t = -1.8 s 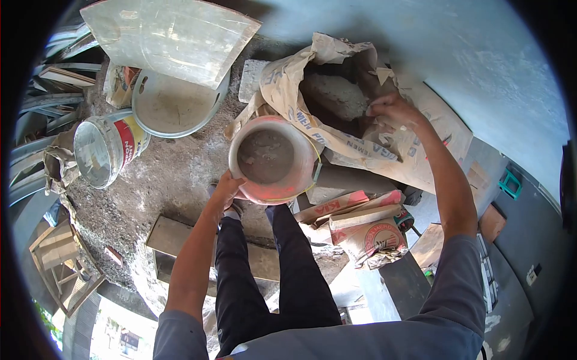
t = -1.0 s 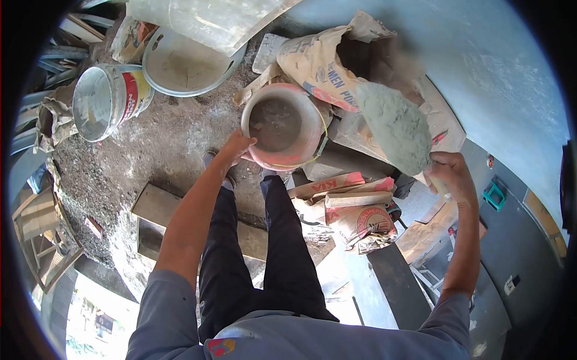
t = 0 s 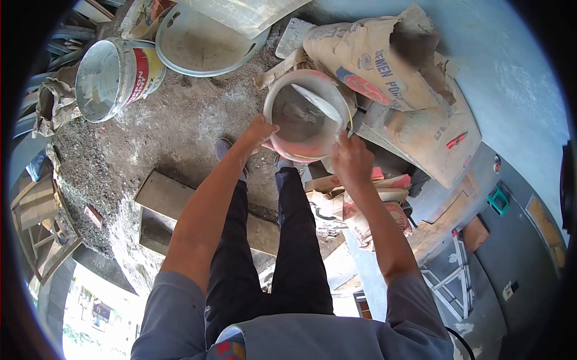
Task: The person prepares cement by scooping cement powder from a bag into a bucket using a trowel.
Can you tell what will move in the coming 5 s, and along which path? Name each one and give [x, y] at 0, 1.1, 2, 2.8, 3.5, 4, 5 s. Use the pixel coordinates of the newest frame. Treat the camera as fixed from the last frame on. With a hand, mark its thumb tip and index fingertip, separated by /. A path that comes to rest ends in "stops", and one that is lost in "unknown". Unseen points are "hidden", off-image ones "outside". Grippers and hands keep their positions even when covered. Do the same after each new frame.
metal trowel with wooden handle: [323, 106] hidden hidden [395, 66] [451, 116] [315, 114] [408, 59]
right hand: [336, 145]/[342, 136] [384, 58]/[388, 55] [374, 67]/[372, 66] [417, 81]/[413, 85] [471, 160]/[465, 159] [331, 137]/[336, 137] [418, 72]/[423, 72]

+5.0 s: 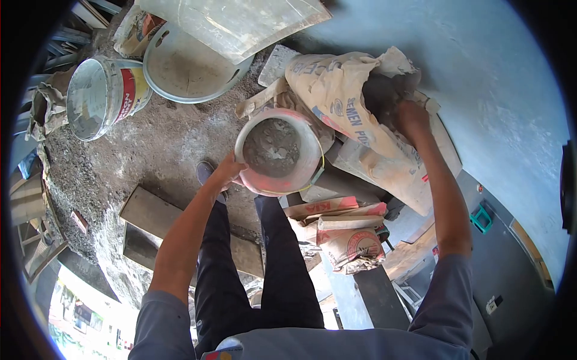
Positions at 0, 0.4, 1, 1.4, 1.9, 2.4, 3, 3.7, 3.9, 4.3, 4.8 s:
metal trowel with wooden handle: [386, 99] hidden hidden hidden [368, 106] [419, 130] [304, 164] [404, 170] [465, 140] hidden hidden
right hand: [395, 114]/[400, 112] [364, 97]/[365, 93] [358, 108]/[359, 105] [356, 110]/[357, 112] [389, 124]/[385, 124] [439, 170]/[433, 164] [320, 192]/[321, 197] [405, 237]/[417, 223] [460, 198]/[469, 188] [366, 95]/[367, 91] [362, 98]/[363, 94]

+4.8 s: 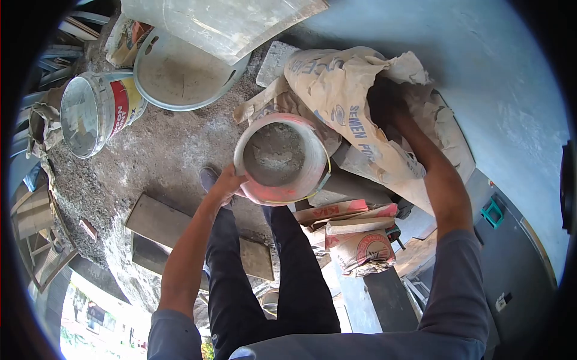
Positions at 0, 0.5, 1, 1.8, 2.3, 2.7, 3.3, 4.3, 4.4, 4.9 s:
metal trowel with wooden handle: hidden hidden hidden [397, 112] [446, 174] [323, 196] [282, 166] hidden hidden hidden
right hand: [370, 98]/[371, 94] [362, 109]/[363, 105] [353, 100]/[353, 106] [423, 135]/[417, 134] [459, 222]/[453, 219] [350, 225]/[349, 229] [294, 199]/[301, 193] [388, 90]/[393, 87] [385, 89]/[391, 85] [372, 95]/[376, 87]

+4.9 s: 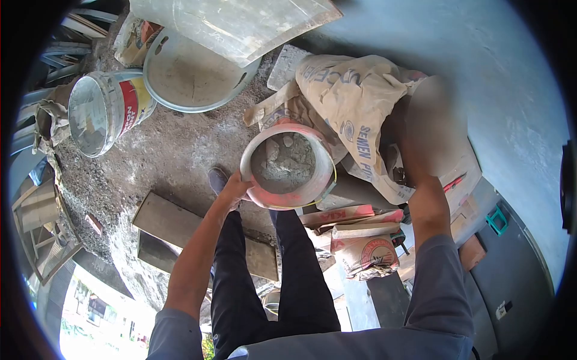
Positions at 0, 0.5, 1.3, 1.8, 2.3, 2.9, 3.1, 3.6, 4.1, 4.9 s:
metal trowel with wooden handle: hidden hidden hidden [378, 112] [425, 136] [370, 225] [315, 194] [307, 187] [475, 164] hidden
right hand: [383, 104]/[386, 96] [374, 117]/[375, 105] [363, 123]/[363, 123] [388, 126]/[385, 130] [447, 169]/[445, 174] [389, 263]/[389, 263] [335, 224]/[336, 228] [319, 230]/[326, 223] [481, 208]/[485, 206] [381, 117]/[383, 112]

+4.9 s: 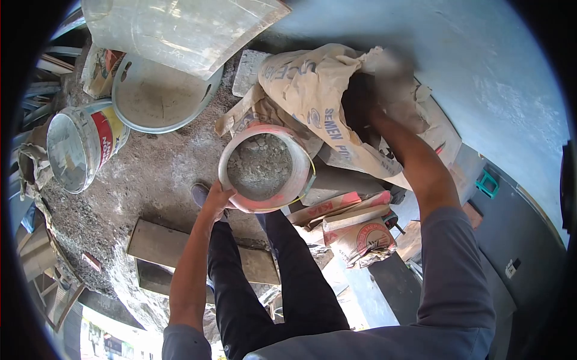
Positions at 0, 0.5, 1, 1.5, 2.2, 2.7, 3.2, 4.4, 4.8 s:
metal trowel with wooden handle: hidden hidden hidden [349, 100] [429, 140] [353, 205] [267, 172] hidden hidden
right hand: [347, 103]/[349, 97] [338, 111]/[341, 108] [330, 101]/[332, 105] [369, 108]/[365, 111] [455, 175]/[451, 180] [384, 239]/[380, 237] [286, 194]/[293, 192] [357, 83]/[362, 79] [337, 89]/[343, 85]

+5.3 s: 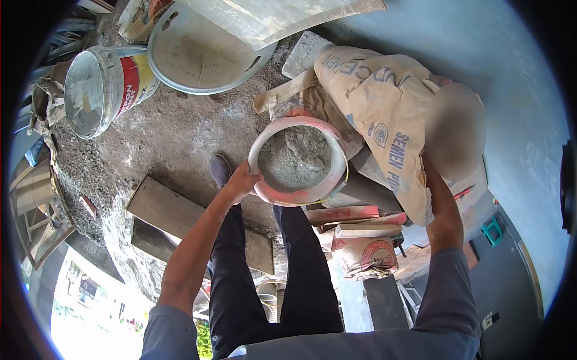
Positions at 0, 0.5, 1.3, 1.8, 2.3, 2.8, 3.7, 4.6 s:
metal trowel with wooden handle: hidden hidden hidden hidden [438, 129] [461, 181] [317, 175] [507, 213]
right hand: [392, 105]/[397, 103] [392, 114]/[396, 112] [389, 116]/[388, 119] [410, 126]/[407, 128] [453, 160]/[447, 161] [467, 220]/[462, 221] [332, 207]/[337, 209] [485, 274]/[496, 258]

